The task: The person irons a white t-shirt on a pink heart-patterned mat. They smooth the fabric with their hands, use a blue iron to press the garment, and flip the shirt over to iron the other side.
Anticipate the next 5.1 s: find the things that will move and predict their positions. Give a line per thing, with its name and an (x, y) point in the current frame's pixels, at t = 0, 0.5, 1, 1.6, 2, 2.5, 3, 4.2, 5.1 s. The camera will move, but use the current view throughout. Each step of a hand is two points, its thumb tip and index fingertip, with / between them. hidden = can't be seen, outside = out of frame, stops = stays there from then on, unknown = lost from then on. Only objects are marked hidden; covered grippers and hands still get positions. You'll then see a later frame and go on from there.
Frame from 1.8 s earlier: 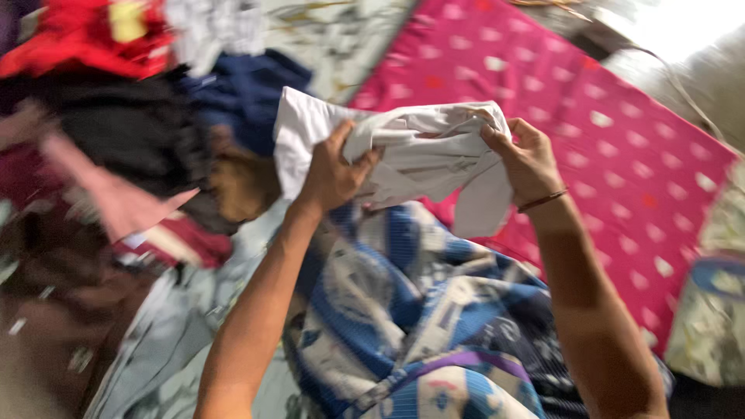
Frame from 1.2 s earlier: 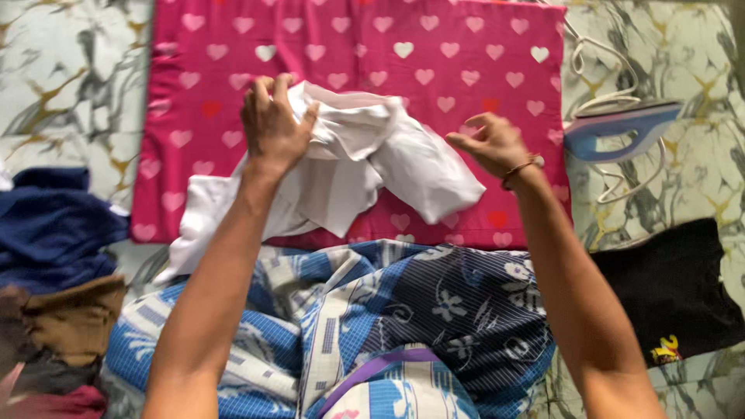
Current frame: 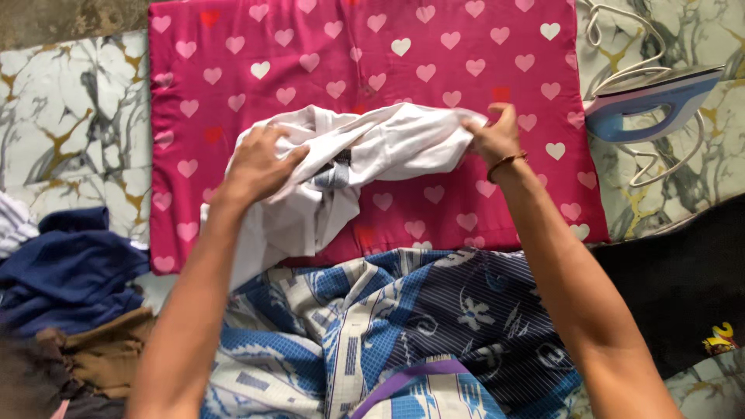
white t-shirt: (326, 175) (333, 185) (348, 179) (330, 157) (322, 171) (324, 177) (328, 186) (325, 190) (317, 173)
left hand: (304, 151)/(288, 136) (347, 144)/(342, 139) (355, 74)/(348, 77) (392, 210)/(383, 178) (374, 202)/(371, 183) (383, 205)/(386, 183) (419, 212)/(425, 201) (407, 171)/(398, 130) (526, 171)/(533, 144)
right hand: (464, 121)/(488, 106) (467, 160)/(460, 153) (490, 139)/(482, 135) (441, 175)/(456, 184) (444, 174)/(457, 173) (452, 186)/(466, 181) (467, 134)/(470, 134) (413, 165)/(449, 127) (566, 155)/(579, 159)

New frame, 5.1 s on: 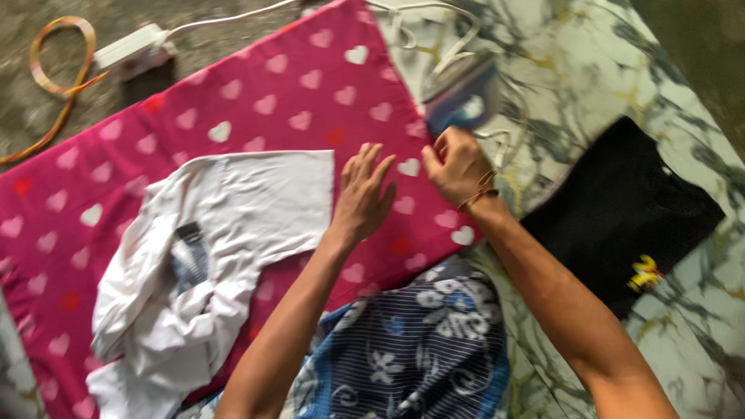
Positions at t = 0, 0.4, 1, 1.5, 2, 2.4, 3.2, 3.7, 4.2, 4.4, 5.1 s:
blue and white iron: (462, 95) (463, 98) (432, 112) (308, 216) (284, 218) (256, 201) (259, 241) (255, 222) (252, 202) (264, 227) (306, 207)
left hand: (394, 183)/(388, 155) (476, 135)/(469, 112) (413, 207)/(409, 187) (273, 225)/(247, 205) (269, 233)/(233, 208) (261, 232)/(233, 208) (255, 232)/(235, 209) (259, 233)/(231, 210) (263, 235)/(231, 209) (257, 233)/(233, 211) (269, 233)/(236, 209)
right hand: (422, 153)/(438, 149) (484, 126)/(501, 98) (443, 129)/(450, 94) (308, 199)/(294, 180) (280, 191)/(271, 171) (252, 178)/(244, 154) (272, 220)/(251, 194) (268, 197)/(245, 175) (257, 175)/(240, 156) (268, 203)/(254, 182) (317, 177)/(300, 159)

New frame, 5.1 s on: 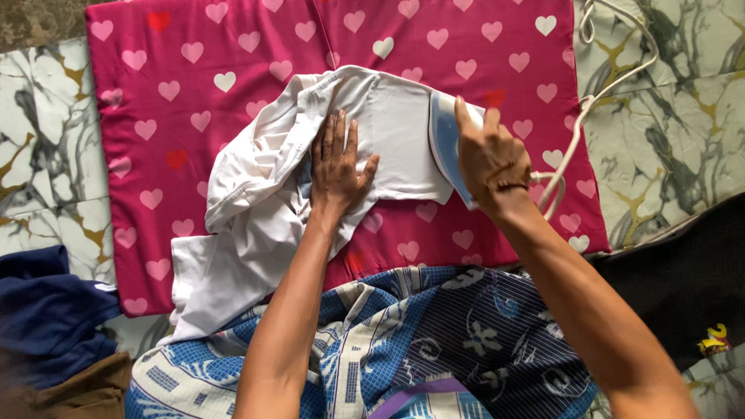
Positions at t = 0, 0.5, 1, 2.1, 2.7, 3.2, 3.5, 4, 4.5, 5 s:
blue and white iron: (458, 147) (475, 158) (475, 159) (418, 142) (405, 150) (403, 136) (395, 179) (416, 184) (457, 180) (477, 151)
left hand: (375, 159)/(353, 121) (376, 158)/(353, 121) (377, 158)/(354, 121) (375, 160)/(353, 123) (366, 154)/(355, 125) (362, 158)/(355, 126) (357, 164)/(355, 132) (355, 165)/(352, 134) (397, 163)/(376, 119) (404, 166)/(389, 122)
right hand: (477, 122)/(462, 97) (493, 136)/(480, 108) (489, 131)/(487, 106) (416, 119)/(413, 88) (409, 124)/(401, 103) (416, 115)/(402, 85) (398, 176)/(388, 135) (425, 181)/(408, 145) (469, 156)/(454, 132) (494, 121)/(482, 98)

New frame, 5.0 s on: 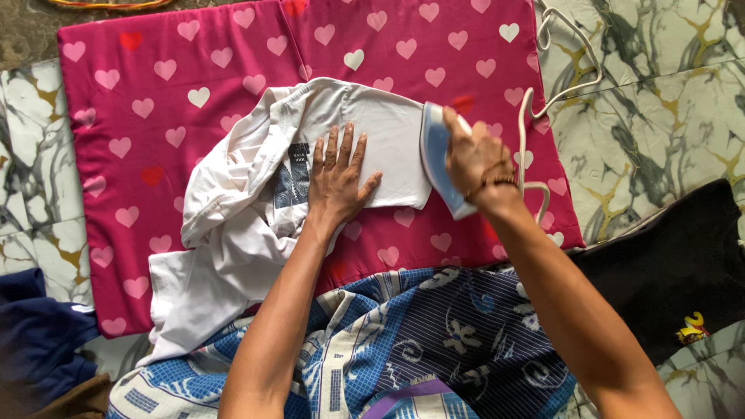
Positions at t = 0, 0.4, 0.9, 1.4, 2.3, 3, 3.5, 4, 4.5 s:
blue and white iron: (448, 158) (444, 138) (416, 137) (394, 146) (371, 175) (399, 161) (431, 159) (432, 162) (408, 169)
left hand: (380, 176)/(363, 134) (378, 175)/(361, 134) (376, 175)/(360, 134) (370, 168)/(355, 135) (346, 157)/(337, 132) (359, 163)/(335, 133) (385, 180)/(374, 141) (370, 184)/(364, 151) (365, 182)/(355, 152)
right hand: (461, 128)/(449, 107) (452, 111)/(444, 85) (423, 108)/(415, 84) (411, 119)/(392, 90) (385, 154)/(365, 126) (420, 137)/(399, 113) (444, 137)/(431, 109) (440, 139)/(431, 114) (412, 139)/(409, 131)

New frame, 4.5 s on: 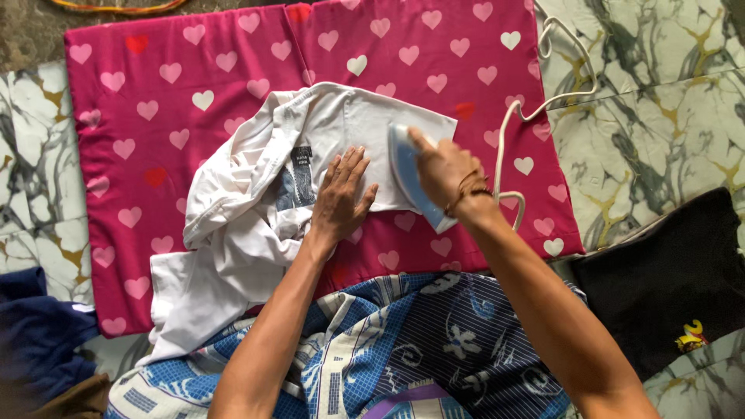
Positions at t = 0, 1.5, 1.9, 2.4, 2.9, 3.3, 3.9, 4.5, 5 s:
white t-shirt: (279, 198) (279, 198) (294, 194) (280, 190) (298, 250) (309, 203) (284, 153) (282, 153) (284, 160)
blue and white iron: (419, 175) (522, 164) (521, 156) stops
left hand: (375, 188)/(366, 157) (370, 218)/(357, 174) (343, 221)/(332, 179) (298, 224)/(294, 205) (279, 216)/(252, 209) (319, 135)/(293, 124) (336, 217)/(323, 170) (213, 200)/(220, 200) (342, 222)/(341, 211)
right hand: (423, 145)/(420, 138) (516, 146)/(512, 111) (412, 208)/(422, 172) (408, 199)/(407, 190) (393, 201)/(390, 210) (411, 141)/(407, 148) (409, 173)/(433, 164) (427, 163)/(434, 156) (432, 158)/(436, 158)

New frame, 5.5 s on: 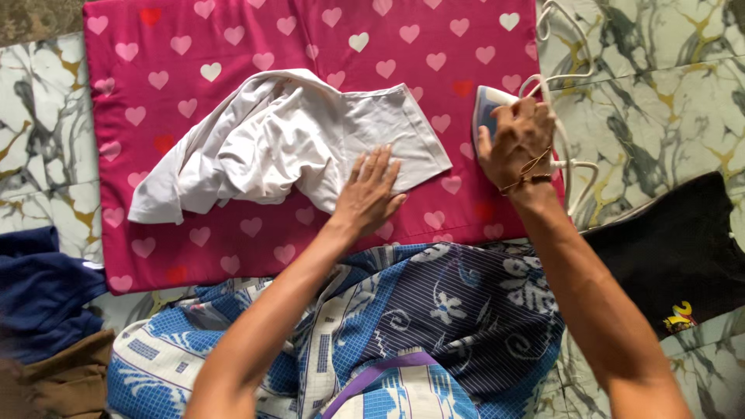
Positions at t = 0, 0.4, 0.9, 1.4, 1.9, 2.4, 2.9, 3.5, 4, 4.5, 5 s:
blue and white iron: (503, 134) (485, 141) (391, 148) (374, 169) (369, 196) (369, 187) (366, 162) (440, 168) (420, 154) (387, 157) (377, 173)
left hand: (406, 195)/(398, 158) (399, 178)/(385, 141) (366, 189)/(343, 145) (350, 181)/(338, 149) (344, 178)/(340, 152) (333, 162)/(339, 147) (336, 176)/(335, 155) (368, 190)/(348, 153) (372, 195)/(355, 158) (365, 191)/(352, 161) (358, 188)/(343, 158)
right hand: (485, 130)/(500, 116) (494, 132)/(493, 99) (394, 126)/(390, 105) (377, 149)/(374, 126) (370, 183)/(367, 155) (370, 168)/(368, 142) (370, 138)/(364, 110) (444, 147)/(445, 121) (419, 126)/(419, 105) (388, 133)/(387, 109) (379, 158)/(377, 134)

